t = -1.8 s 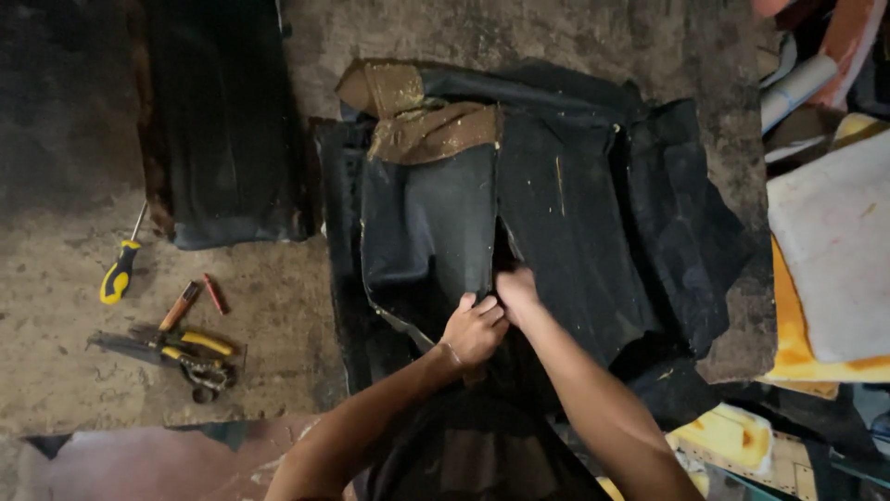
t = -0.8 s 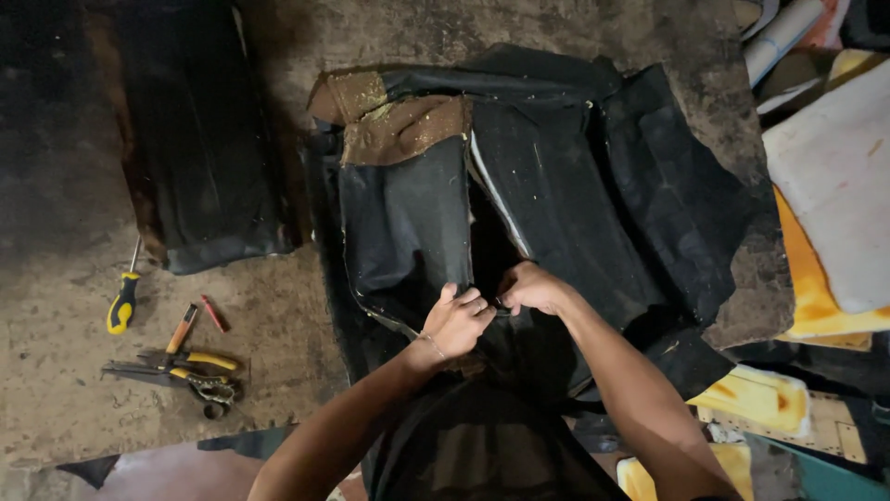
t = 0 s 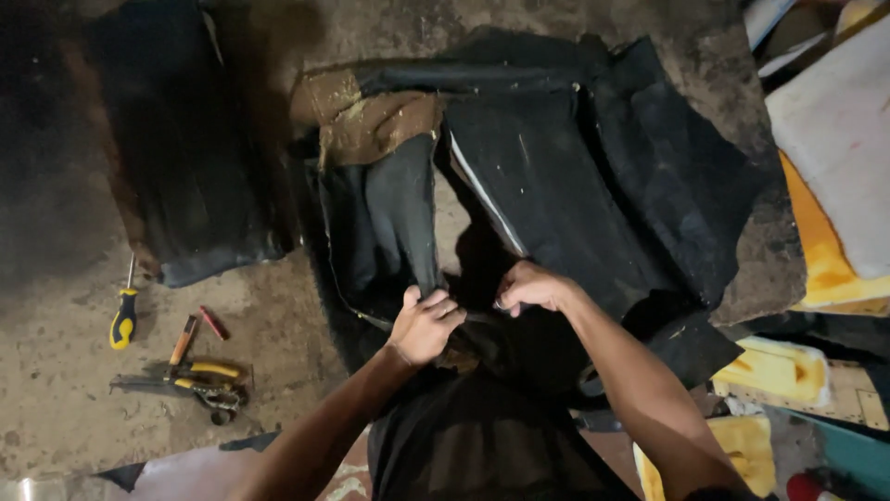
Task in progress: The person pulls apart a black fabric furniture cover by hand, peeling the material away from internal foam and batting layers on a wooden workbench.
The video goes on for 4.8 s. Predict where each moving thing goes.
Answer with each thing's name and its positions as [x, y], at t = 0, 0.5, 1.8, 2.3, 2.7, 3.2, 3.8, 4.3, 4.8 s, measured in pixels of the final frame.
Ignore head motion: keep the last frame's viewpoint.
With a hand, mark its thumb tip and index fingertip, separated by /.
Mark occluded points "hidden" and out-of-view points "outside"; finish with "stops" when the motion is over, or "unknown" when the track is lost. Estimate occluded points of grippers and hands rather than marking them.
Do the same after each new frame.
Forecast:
small metal razor blade: [496, 305] [502, 296] [506, 308] [506, 310] [509, 312] [517, 307] [506, 310] [499, 321] [512, 289]
left hand: [460, 320]/[466, 321] [463, 310]/[459, 307] [489, 334]/[479, 332] [487, 323]/[482, 326] [463, 316]/[462, 322] [457, 302]/[448, 303] [491, 332]/[479, 323] [483, 329]/[469, 324] [506, 330]/[500, 327]
right hand: [499, 308]/[500, 305] [504, 294]/[503, 287] [504, 308]/[505, 302] [508, 316]/[506, 310] [512, 313]/[508, 311] [518, 310]/[516, 306] [502, 309]/[505, 304] [499, 321]/[502, 322] [511, 287]/[512, 290]

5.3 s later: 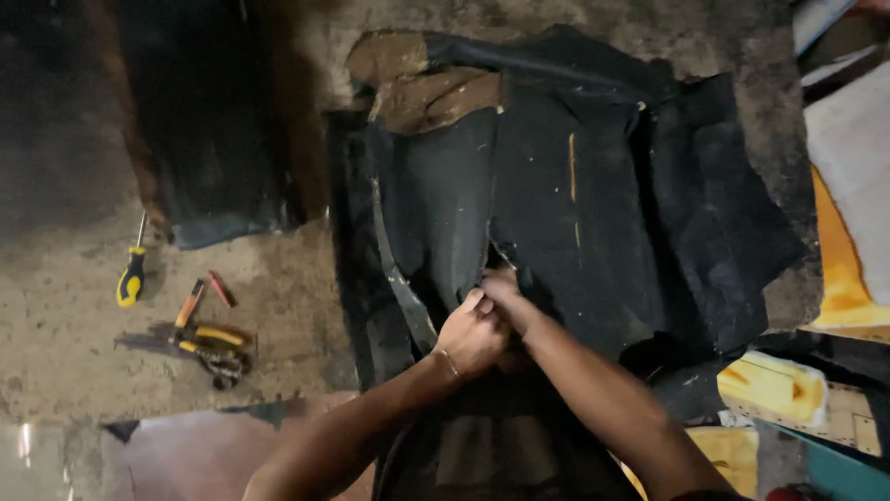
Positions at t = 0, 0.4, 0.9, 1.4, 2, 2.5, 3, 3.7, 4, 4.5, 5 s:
black fabric seat cover: [549, 216] [541, 206] [551, 207] [581, 216] [598, 230] [599, 227] [576, 228] [556, 222] [546, 228] [520, 220] [521, 227]
small metal razor blade: [524, 301] [524, 312] [523, 324] [513, 324] [512, 336] [517, 315] hidden hidden hidden [512, 333] [513, 342]
left hand: [508, 325]/[503, 327] [504, 344]/[506, 339] [495, 351]/[496, 345] [491, 337]/[483, 337] [472, 341]/[463, 334] [473, 309]/[478, 297] [361, 277]/[338, 276] [508, 342]/[525, 323] [514, 330]/[521, 329] [490, 350]/[488, 352] [488, 350]/[483, 354]
right hand: [484, 278]/[482, 271] [524, 310]/[529, 301] [526, 326]/[521, 319] [514, 328]/[509, 318] [510, 337]/[508, 332] [519, 318]/[515, 313] [542, 304]/[557, 283] [527, 290]/[531, 278] [528, 290]/[535, 280] [508, 333]/[512, 331] [508, 348]/[515, 342]

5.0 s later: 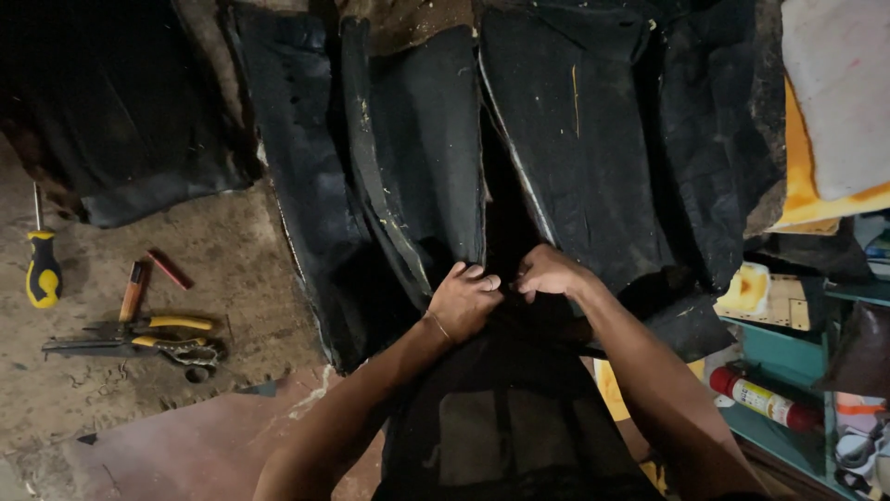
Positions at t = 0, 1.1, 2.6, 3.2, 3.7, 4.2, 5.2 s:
black fabric seat cover: [517, 160] [523, 162] [519, 161] [541, 162] [559, 168] [563, 186] [546, 202]
small metal razor blade: [516, 285] [533, 256] hidden hidden [508, 283] [512, 307] [487, 309]
left hand: [498, 298]/[493, 303] [508, 309]/[512, 287] [494, 302]/[481, 304] [487, 286]/[470, 283] [498, 272]/[479, 272] [487, 287]/[477, 287] [500, 354]/[490, 330]
right hand: [513, 291]/[517, 284] [530, 248]/[531, 250] [516, 302]/[512, 277] [510, 296]/[513, 267] [512, 286]/[504, 262] [516, 304]/[507, 281] [490, 318]/[493, 297]

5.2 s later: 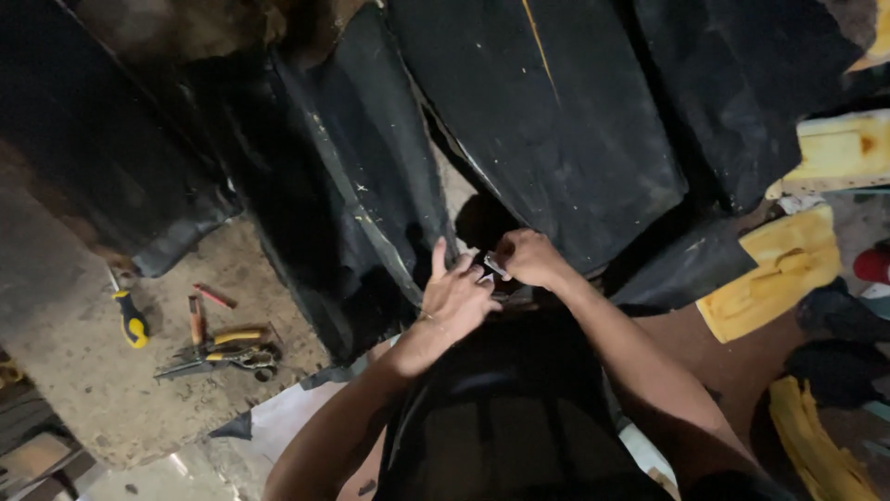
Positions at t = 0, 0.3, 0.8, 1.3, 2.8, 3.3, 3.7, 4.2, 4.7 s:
black fabric seat cover: [515, 136] [514, 137] [515, 144] [519, 144] [589, 85] [582, 86] [550, 36] [573, 46] [597, 13]
small metal razor blade: [491, 263] [486, 280] [478, 284] [484, 278] [581, 191] [583, 193] [591, 184] hidden hidden
left hand: [502, 305]/[489, 284] [488, 296]/[471, 298] [474, 291]/[461, 299] [470, 279]/[462, 280] [372, 28]/[380, 26] [396, 33]/[394, 43] outside outside outside
right hand: [493, 271]/[496, 250] [489, 271]/[492, 270] [486, 283]/[487, 278] [489, 281]/[490, 278] [579, 187]/[588, 201] [581, 192]/[584, 195] [589, 190]/[590, 192] [452, 15]/[444, 46] [420, 7]/outside

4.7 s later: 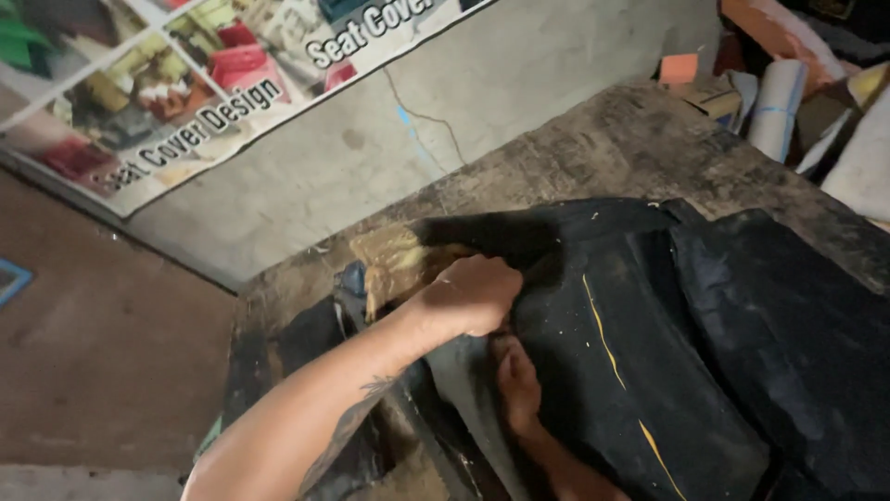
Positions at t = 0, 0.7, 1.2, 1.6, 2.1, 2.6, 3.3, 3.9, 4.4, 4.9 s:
black fabric seat cover: [612, 376] [603, 364] [563, 382] [560, 386] [564, 383] [564, 383] [560, 387] [455, 415] [401, 444] [318, 489]
small metal razor blade: hidden [547, 332] [532, 340] [539, 338] [512, 324] [508, 329] [500, 340] hidden hidden hidden
left hand: [486, 305]/[489, 316] [526, 332]/[517, 337] [517, 340]/[506, 348] [496, 348]/[489, 364] [473, 342]/[493, 323] [478, 341]/[488, 336] [470, 350]/[481, 347] [340, 484]/[347, 464] unknown
right hand: [510, 353]/[511, 340] [546, 327]/[551, 332] [539, 337]/[535, 341] [544, 337]/[543, 339] [519, 322]/[515, 325] [517, 327]/[508, 329] [506, 337]/[499, 339] [366, 447]/[350, 458] unknown

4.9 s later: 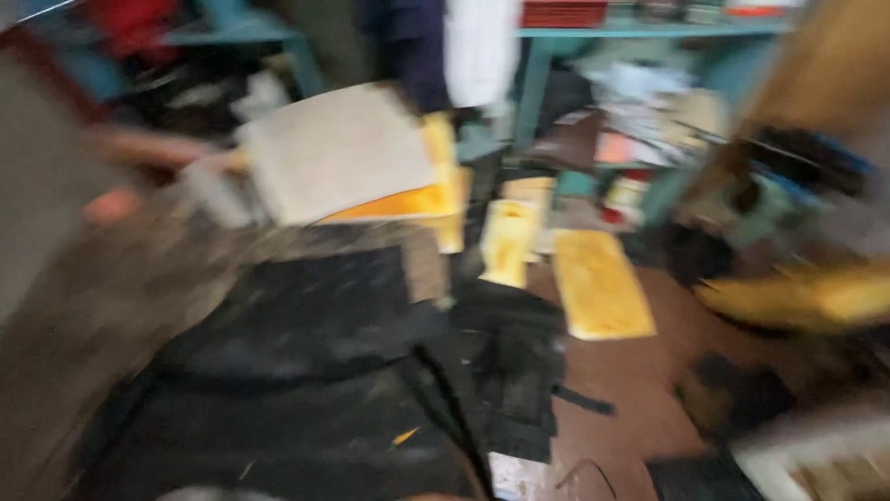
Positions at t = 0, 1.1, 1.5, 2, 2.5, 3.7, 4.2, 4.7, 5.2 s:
black fabric seat cover: [285, 397] [531, 354] [532, 355] stops
small metal razor blade: hidden [484, 304] [484, 307] [483, 315] [476, 310] [478, 299] [472, 304] [458, 318] [477, 306]
left hand: [202, 446]/[247, 435] [460, 313]/[474, 314] [456, 317]/[477, 316] [440, 322]/[466, 320] [445, 323]/[467, 321] [437, 303]/[436, 299] [440, 317]/[454, 319] [427, 325]/[447, 331] [436, 313]/[435, 305]

